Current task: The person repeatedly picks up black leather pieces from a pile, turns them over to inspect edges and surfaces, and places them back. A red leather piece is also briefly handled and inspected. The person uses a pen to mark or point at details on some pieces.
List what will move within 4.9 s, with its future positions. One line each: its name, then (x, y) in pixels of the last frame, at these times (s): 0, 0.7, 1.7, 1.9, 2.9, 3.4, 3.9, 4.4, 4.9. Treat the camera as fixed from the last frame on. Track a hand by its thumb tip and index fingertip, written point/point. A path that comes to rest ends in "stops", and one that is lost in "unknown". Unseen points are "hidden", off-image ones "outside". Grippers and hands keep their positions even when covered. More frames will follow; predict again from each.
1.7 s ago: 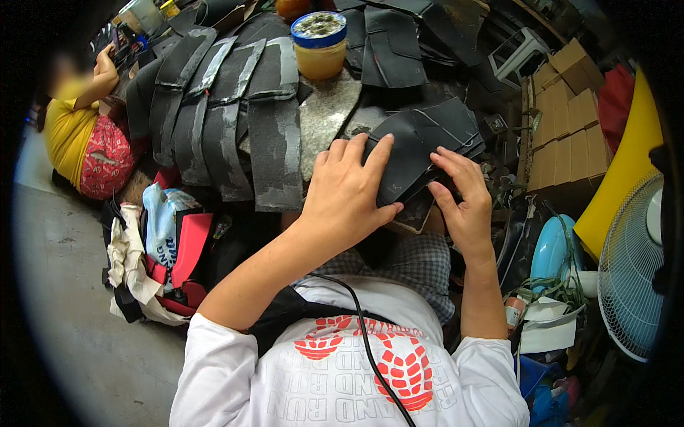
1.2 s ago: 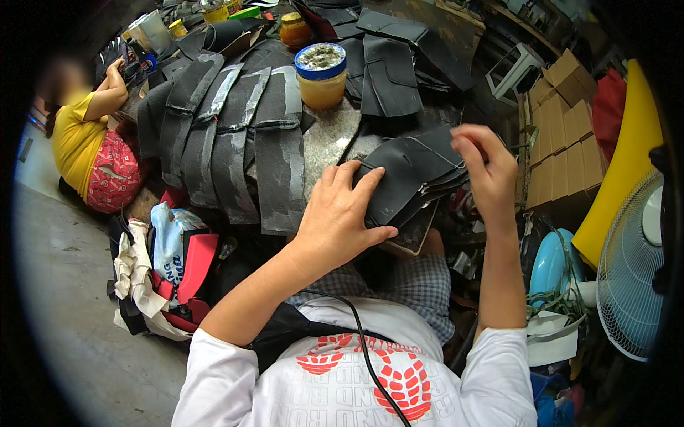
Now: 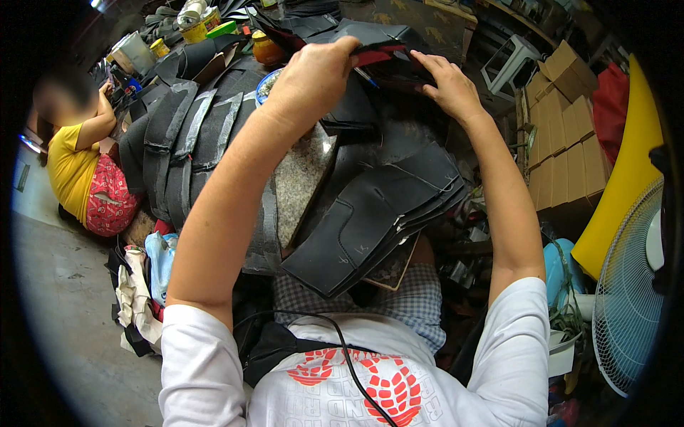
black leather piece with red lining: (372, 213) (372, 213) (372, 213) (372, 213) (404, 265) (396, 269) (375, 256) (357, 232) (354, 236)
blue ballpoint pen: hidden hidden (416, 137) (494, 172) (478, 276) (484, 272) (494, 206) (386, 144) (381, 153)
stack of stitched black leather pieces: (374, 45) (368, 54) (362, 75) (363, 94) stops
white string: (419, 179) (419, 179) (419, 179) (419, 179) (430, 238) (334, 181) (347, 218) (313, 192) hidden
left hand: (353, 60)/(356, 46) (355, 76)/(359, 68) (353, 104)/(359, 97) (366, 153)/(358, 120) (387, 296)/(358, 208) (301, 167)/(312, 183) (354, 267)/(351, 227) (336, 231)/(316, 193) (303, 113)/(265, 77)
right hand: (423, 89)/(413, 52) (370, 84)/(374, 80) (443, 146)/(444, 142) (489, 199)/(484, 193) (420, 261)/(418, 253) (430, 259)/(433, 251) (449, 205)/(451, 188) (409, 134)/(403, 127) (390, 101)/(389, 75)

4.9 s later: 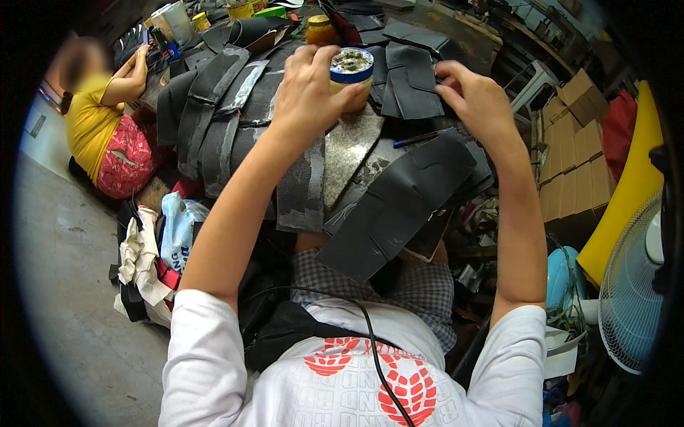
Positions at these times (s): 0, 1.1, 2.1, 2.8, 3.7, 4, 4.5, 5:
black leather piece with red lining: (398, 201) (398, 201) (417, 192) (377, 203) (385, 216) (385, 211) (374, 201) (375, 213)
left hand: (363, 88)/(334, 51) (356, 51)/(331, 39) (418, 330)/(421, 309) (393, 262)/(396, 251) (377, 243)/(383, 235) (372, 235)/(385, 228) (371, 229)/(380, 230) (378, 250)/(380, 240)
right hand: (438, 93)/(437, 72) (373, 109)/(386, 78) (507, 229)/(550, 159) (445, 226)/(449, 218) (428, 236)/(418, 232) (431, 251)/(437, 196) (449, 237)/(442, 217) (436, 219)/(431, 220)

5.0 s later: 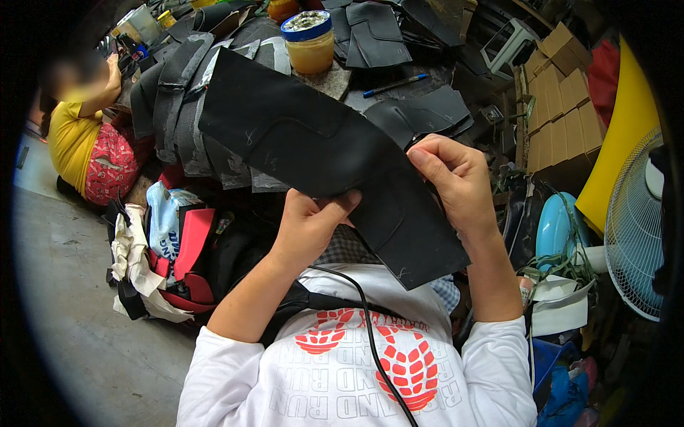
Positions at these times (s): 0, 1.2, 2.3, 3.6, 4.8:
black leather piece with red lining: (347, 158) (399, 151) (430, 188) (435, 201) (457, 188)
white string: hidden (325, 173) (347, 139) stops
left hand: (354, 195)/(356, 186) (410, 189)/(412, 209) (405, 220)/(399, 184) (415, 218)/(418, 180) (415, 189)/(413, 167)
right hand: (410, 153)/(407, 157) (434, 215)/(413, 184) (474, 188)/(462, 153) (478, 229)/(447, 195) (442, 197)/(442, 179)

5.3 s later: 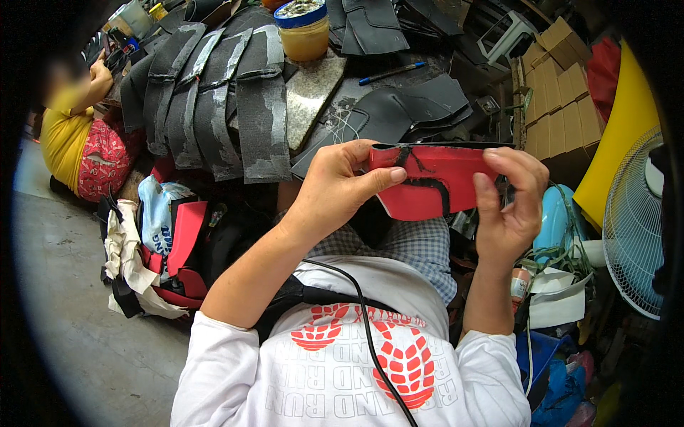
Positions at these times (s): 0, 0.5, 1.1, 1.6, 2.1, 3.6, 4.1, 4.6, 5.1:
black leather piece with red lining: (433, 179) (422, 189) (404, 197) (409, 192) (409, 194) (388, 180) (356, 171) (358, 189) (368, 191)
blue ballpoint pen: (392, 73) (392, 73) (392, 73) (392, 73) (392, 73) (388, 75) (576, 117) (425, 189) (427, 187)
left hand: (403, 177)/(400, 167) (402, 187)/(399, 173) (387, 185)/(391, 177) (388, 194)/(389, 176) (391, 194)/(393, 180) (321, 145)/(343, 137) (321, 137)/(346, 134) (339, 145)/(365, 140) (344, 147)/(369, 141)
right hand: (476, 173)/(490, 158) (435, 164)/(442, 143) (426, 182)/(430, 162) (432, 186)/(437, 177) (434, 191)/(438, 185) (411, 65)/(406, 61) (571, 108)/(575, 83) (381, 161)/(390, 155) (386, 159)/(393, 153)

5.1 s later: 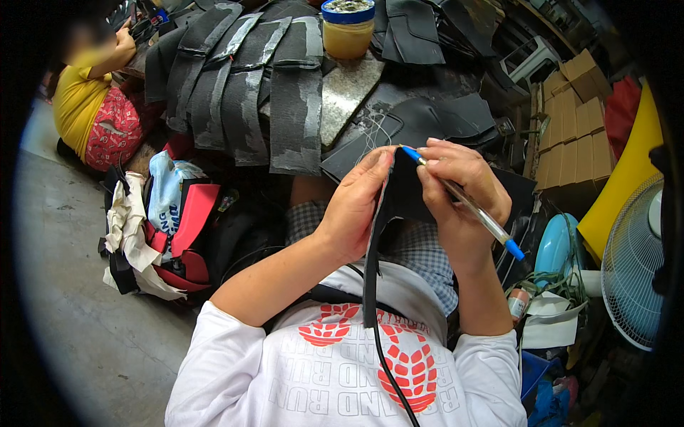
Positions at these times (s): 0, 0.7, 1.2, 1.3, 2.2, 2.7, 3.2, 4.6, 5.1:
black leather piece with red lining: (398, 197) (391, 203) (369, 179) (362, 164) (456, 166) (476, 171) (499, 189) (432, 186) (427, 201)
blue ballpoint pen: (463, 203) (456, 203) (437, 84) (434, 71) (410, 90) stops
gray strip with glued edges: (296, 96) (296, 96) (296, 96) (296, 96) (291, 79) (331, 116) (362, 174) (417, 138) (423, 133)
left hand: (380, 151)/(404, 149) (382, 156)/(404, 157) (353, 159)/(362, 149) (348, 163)/(360, 152) (351, 107)/(373, 84) (341, 59)/(357, 53) (417, 117)/(405, 110) (399, 177)/(410, 152) (412, 173)/(402, 175)
right hand: (422, 170)/(432, 165) (420, 174)/(426, 170) (491, 77)/(484, 64) (445, 81)/(442, 69) (464, 157)/(473, 137) (469, 167)/(470, 135) (485, 187)/(464, 171) (447, 177)/(451, 172) (441, 185)/(449, 170)

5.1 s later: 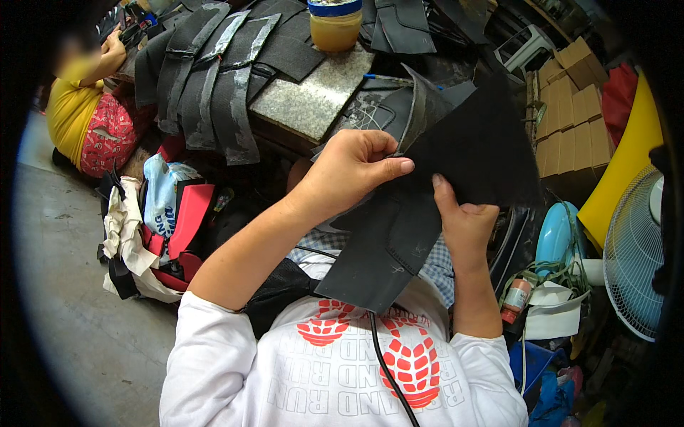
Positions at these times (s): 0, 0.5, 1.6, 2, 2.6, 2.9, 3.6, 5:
black leather piece with red lining: (422, 192) (425, 187) (406, 192) (409, 185) (411, 170) (407, 164) (396, 166) (404, 167)
gray strip with glued edges: (417, 123) (420, 123) (449, 117) (448, 113) (474, 100) (469, 90) (462, 96) (468, 98)
left hand: (406, 165)/(396, 166) (404, 169)/(403, 170) (402, 163)/(415, 143) (414, 163)/(420, 139) (421, 139)/(434, 123) (426, 117)/(429, 114) (442, 89)/(440, 105) (437, 119)/(434, 118)
right hand: (437, 175)/(444, 160) (460, 161)/(463, 154) (497, 150)/(493, 136) (478, 144)/(478, 131) (492, 141)/(475, 144) (478, 134)/(470, 131) (452, 145)/(459, 130) (476, 131)/(479, 135)

